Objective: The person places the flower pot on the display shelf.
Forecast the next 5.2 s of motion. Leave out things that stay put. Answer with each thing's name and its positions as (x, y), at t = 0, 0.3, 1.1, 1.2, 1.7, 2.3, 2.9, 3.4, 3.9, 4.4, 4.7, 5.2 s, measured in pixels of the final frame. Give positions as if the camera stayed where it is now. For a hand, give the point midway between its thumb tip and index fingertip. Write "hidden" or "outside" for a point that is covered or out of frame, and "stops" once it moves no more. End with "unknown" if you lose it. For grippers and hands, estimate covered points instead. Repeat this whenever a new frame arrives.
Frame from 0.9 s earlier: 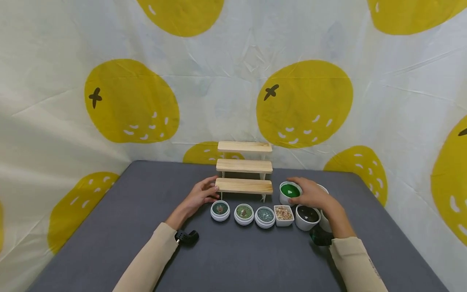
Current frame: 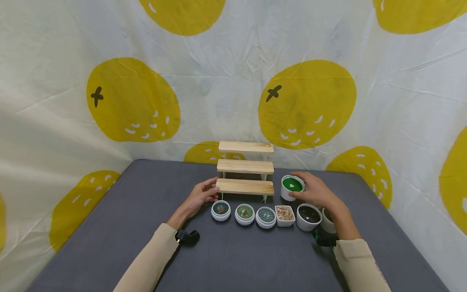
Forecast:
white round pot with green filling: (292, 187) (292, 184) (285, 175) (283, 173) (275, 170) (267, 160) (259, 154) (253, 149) (248, 144) (240, 139) (238, 137) (233, 135)
right hand: (295, 184) (295, 181) (287, 170) (285, 168) (278, 165) (269, 155) (261, 149) (256, 144) (251, 139) (244, 135) (241, 134) (237, 132)

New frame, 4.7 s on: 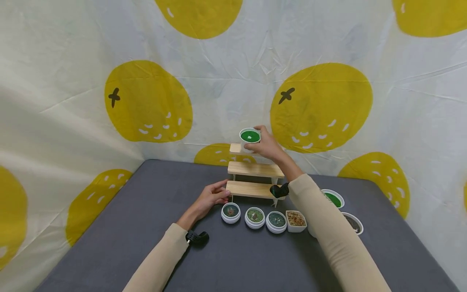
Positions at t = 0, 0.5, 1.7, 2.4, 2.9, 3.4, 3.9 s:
right hand: (254, 137) (249, 135) (247, 135) (253, 138) (262, 145) (284, 158) (310, 169)

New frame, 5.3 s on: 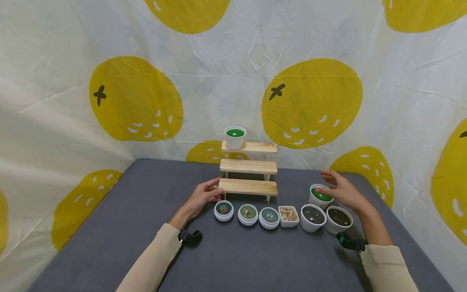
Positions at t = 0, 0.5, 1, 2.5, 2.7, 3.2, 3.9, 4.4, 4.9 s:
white round pot with green filling: (320, 196) (320, 196) (321, 196) (321, 195) (320, 193) (319, 188) (315, 184) (312, 182) (310, 180)
right hand: (324, 180) (323, 185) (322, 188) (323, 192) (323, 190) (322, 185) (318, 180) (315, 179) (314, 177)

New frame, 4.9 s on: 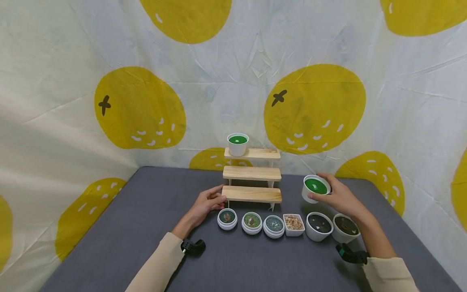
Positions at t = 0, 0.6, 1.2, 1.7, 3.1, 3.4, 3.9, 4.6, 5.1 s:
white round pot with green filling: (315, 188) (313, 185) (303, 174) (288, 162) (267, 143) stops
right hand: (319, 184) (317, 180) (305, 169) (290, 157) (271, 139) (271, 140) (269, 140) (271, 144) (276, 149)

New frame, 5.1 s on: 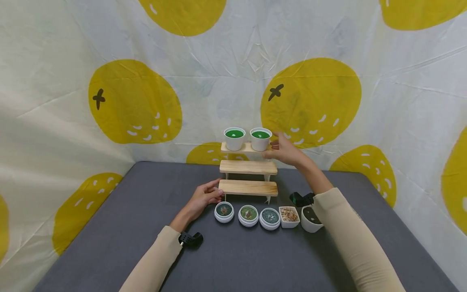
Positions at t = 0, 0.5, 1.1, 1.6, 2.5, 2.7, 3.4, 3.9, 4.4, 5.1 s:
white round pot with brown filling: (338, 219) (338, 219) (338, 219) (338, 219) (338, 219) (338, 219) (341, 220) (341, 219) (342, 212) (339, 198)
right hand: (272, 143) (288, 154) (312, 179) (331, 196) (342, 211) (343, 213) (345, 218) (345, 216) (346, 209) (343, 196)

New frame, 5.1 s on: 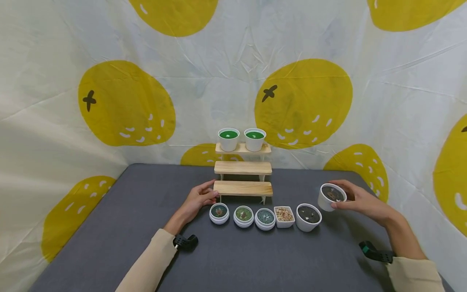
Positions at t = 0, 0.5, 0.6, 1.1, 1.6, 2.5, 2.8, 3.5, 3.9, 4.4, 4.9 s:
white round pot with brown filling: (331, 197) (324, 193) (321, 192) (306, 183) (287, 172) (253, 161) (243, 162) (233, 161) (230, 159) stops
right hand: (337, 194) (328, 191) (326, 190) (310, 181) (290, 171) (255, 160) (245, 161) (237, 157) (233, 157) stops

